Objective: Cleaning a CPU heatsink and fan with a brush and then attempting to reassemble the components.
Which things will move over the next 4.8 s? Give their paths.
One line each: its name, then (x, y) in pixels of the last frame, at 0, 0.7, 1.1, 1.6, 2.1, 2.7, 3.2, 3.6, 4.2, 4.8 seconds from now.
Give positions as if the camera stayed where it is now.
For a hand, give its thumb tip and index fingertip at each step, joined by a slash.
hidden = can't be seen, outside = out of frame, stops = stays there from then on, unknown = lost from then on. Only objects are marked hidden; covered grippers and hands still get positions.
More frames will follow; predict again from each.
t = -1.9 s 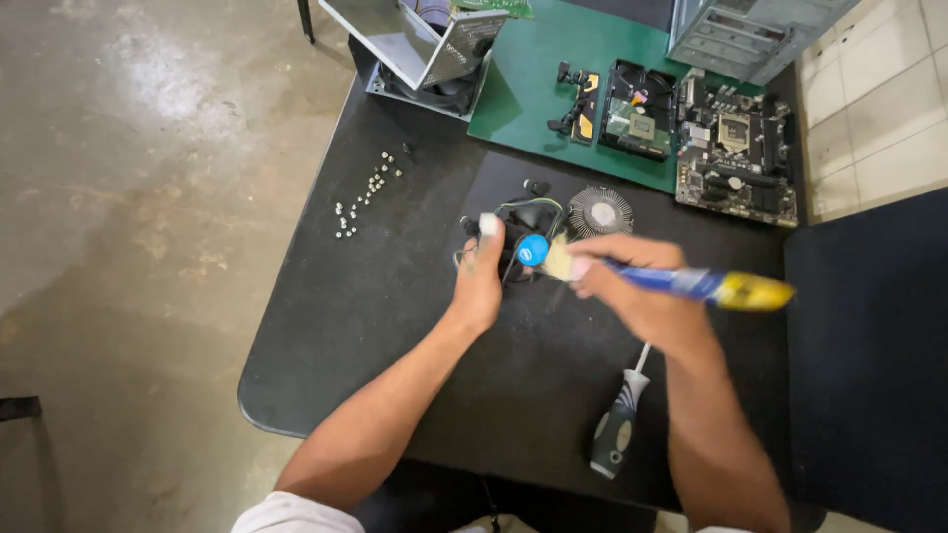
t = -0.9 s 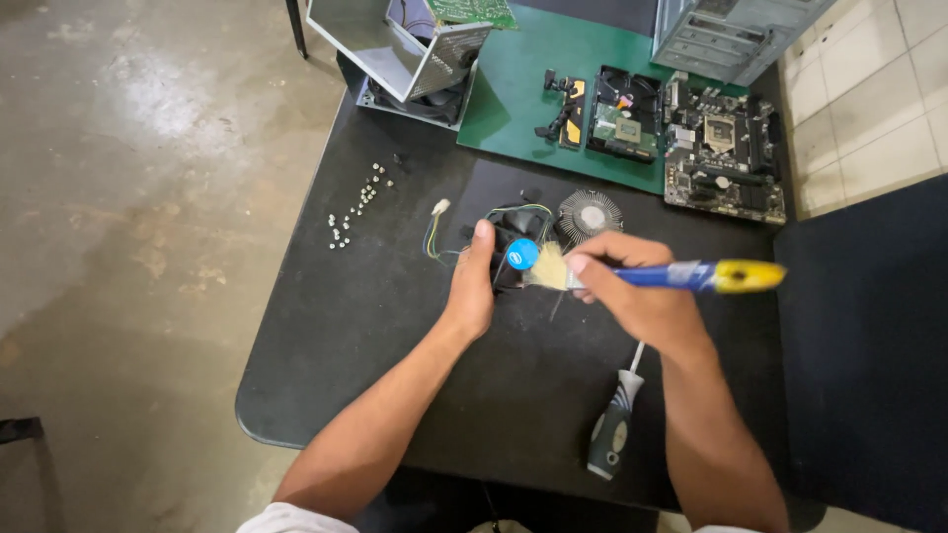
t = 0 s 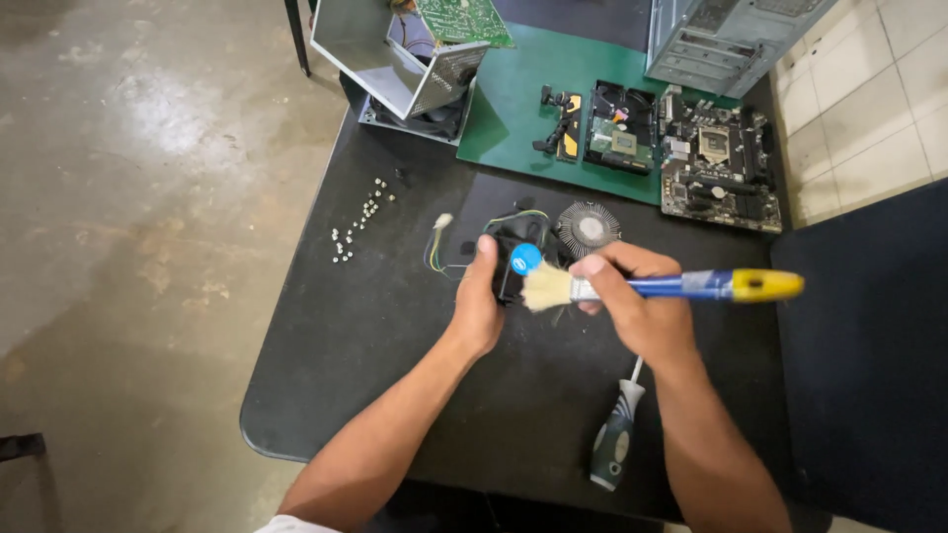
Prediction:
paintbrush with blue and yellow handle: (661, 286) (668, 272) (666, 268) (686, 260) (671, 283) (671, 276) (618, 288) (607, 277) (613, 268) (628, 248)
left hand: (494, 232)/(522, 234) (536, 262)/(534, 264) (527, 245)/(527, 246) (508, 253)/(515, 259) (512, 260)/(508, 273) (533, 258)/(520, 263) (535, 250)/(529, 263) (526, 249)/(522, 260) (527, 250)/(517, 253) (516, 242)/(506, 250)
right hand: (584, 258)/(573, 279) (601, 237)/(583, 257) (609, 229)/(592, 247) (615, 246)/(601, 252) (590, 252)/(585, 255) (598, 246)/(591, 249) (556, 256)/(556, 250) (558, 261)/(554, 264) (549, 267)/(538, 250) (558, 254)/(554, 239)

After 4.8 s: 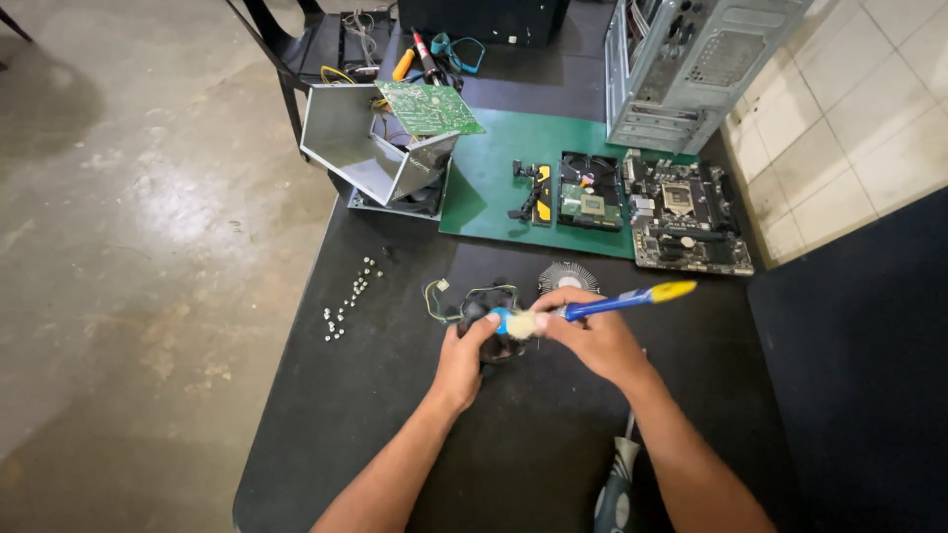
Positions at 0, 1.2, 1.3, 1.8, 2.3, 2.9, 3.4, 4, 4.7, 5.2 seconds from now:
paintbrush with blue and yellow handle: (600, 306) (581, 332) (583, 322) (588, 328) (592, 314) (598, 324) (602, 315) (613, 302) (569, 329) (631, 321)
left hand: (497, 307)/(490, 316) (482, 308)/(479, 319) (488, 309)/(485, 316) (496, 306)/(483, 314) (500, 325)/(504, 340) (519, 322)/(515, 322) (504, 317)/(498, 337) (508, 327)/(507, 337) (496, 314)/(501, 313) (506, 323)/(499, 326)
right hand: (535, 318)/(530, 304) (524, 338)/(523, 329) (534, 324)/(531, 313) (528, 337)/(528, 326) (531, 332)/(527, 321) (535, 341)/(528, 316) (535, 327)/(538, 310) (544, 322)/(547, 305) (545, 360)/(537, 322) (581, 311)/(567, 301)

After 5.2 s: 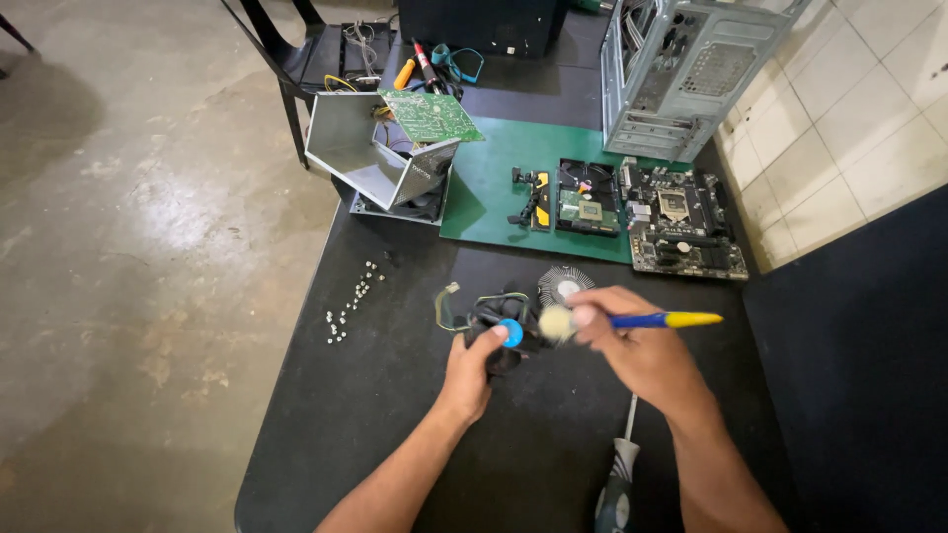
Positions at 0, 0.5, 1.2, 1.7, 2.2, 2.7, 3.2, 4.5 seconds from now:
paintbrush with blue and yellow handle: (630, 321) (602, 335) (637, 327) (618, 329) (607, 323) (605, 323) (602, 328) (606, 342)
right hand: (581, 312)/(568, 302) (540, 343)/(534, 337) (568, 330)/(564, 320) (557, 333)/(551, 319) (563, 324)/(551, 311) (558, 327)/(551, 319) (551, 331)/(543, 321) (543, 350)/(531, 347)

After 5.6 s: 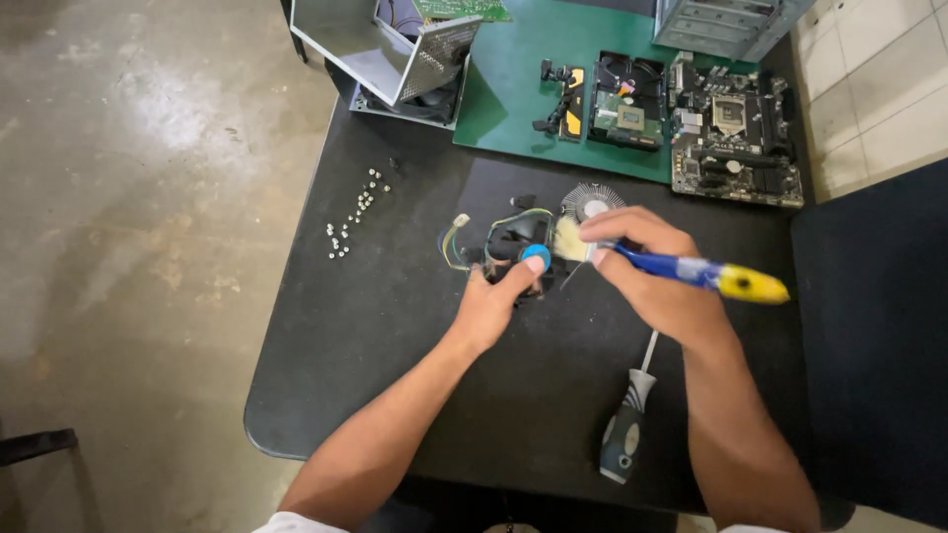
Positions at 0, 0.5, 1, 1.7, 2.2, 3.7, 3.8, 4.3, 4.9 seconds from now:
black CPU fan with blue hub: (526, 253) (527, 252) (523, 246) (519, 243) (517, 246) (514, 236) (516, 239) (526, 247) (523, 248)
paintbrush with blue and yellow handle: (668, 265) (675, 251) (666, 249) (703, 238) (646, 253) (657, 256) (658, 270) (674, 251) (664, 242)
left hand: (537, 254)/(534, 281) (543, 265)/(544, 267) (531, 263)/(531, 255) (538, 249)/(530, 258) (529, 256)/(530, 253) (527, 251)/(526, 242) (532, 255)/(526, 242) (545, 254)/(542, 245) (537, 258)/(534, 239)
right hand: (593, 251)/(583, 238) (594, 249)/(582, 230) (596, 235)/(589, 221) (632, 230)/(616, 216) (574, 237)/(583, 212) (592, 232)/(608, 205) (577, 252)/(596, 214) (610, 222)/(603, 213) (585, 241)/(580, 228)

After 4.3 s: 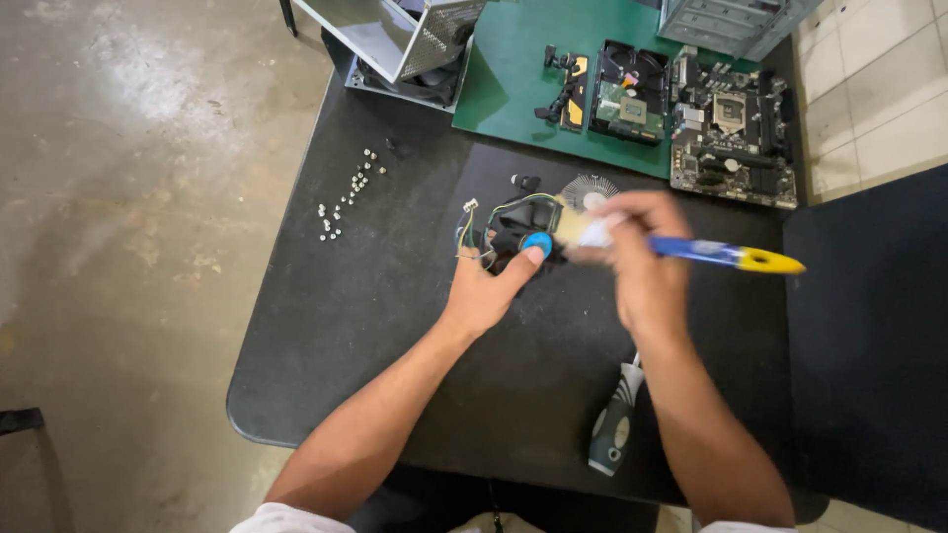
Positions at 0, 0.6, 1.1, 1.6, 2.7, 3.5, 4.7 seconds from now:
black CPU fan with blue hub: (527, 237) (524, 239) (518, 232) (502, 219) (539, 242) (514, 223) (529, 240)
paintbrush with blue and yellow handle: (677, 247) (668, 238) (730, 234) (633, 264) (615, 273) (593, 281) (682, 231)
left hand: (547, 245)/(543, 236) (539, 249)/(536, 229) (528, 244)/(517, 229) (520, 233)/(507, 204) (553, 271)/(542, 224) (525, 236)/(520, 232) (547, 265)/(537, 225)
right hand: (614, 215)/(607, 206) (588, 233)/(584, 220) (653, 212)/(644, 203) (558, 243)/(561, 236) (575, 275)/(568, 280) (567, 261)/(547, 216) (617, 206)/(598, 225)

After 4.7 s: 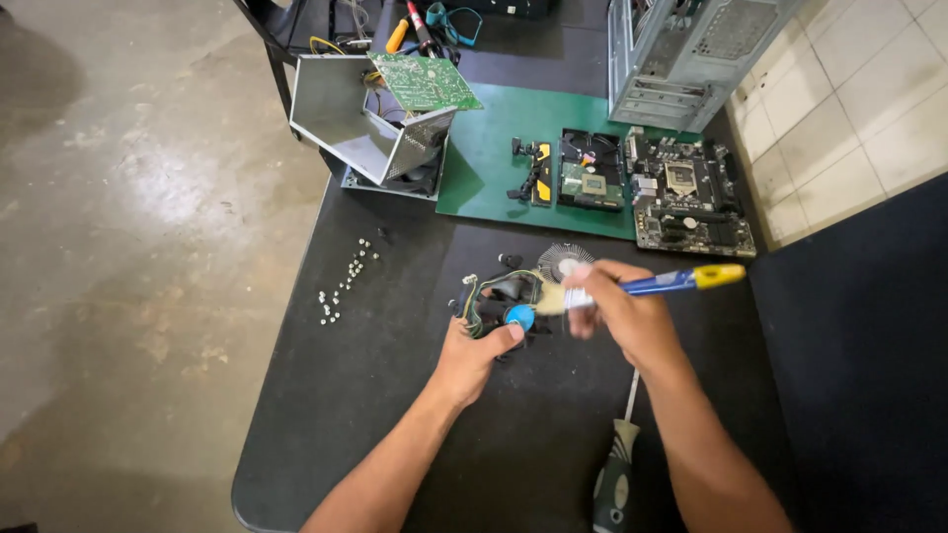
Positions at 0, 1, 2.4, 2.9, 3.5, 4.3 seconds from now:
black CPU fan with blue hub: (508, 306) (500, 295) (477, 271) (496, 286) stops
paintbrush with blue and yellow handle: (638, 287) (637, 305) (627, 303) (612, 301) (600, 305) (627, 292)
left hand: (526, 328)/(514, 293) (514, 310)/(506, 288) (486, 289)/(489, 272) (508, 308)/(497, 291) (509, 298)/(490, 278) (512, 300)/(506, 279)
right hand: (579, 271)/(566, 288) (574, 280)/(565, 288) (582, 271)/(578, 264) (565, 294)/(557, 288) (550, 292)/(542, 293) (584, 269)/(574, 275)

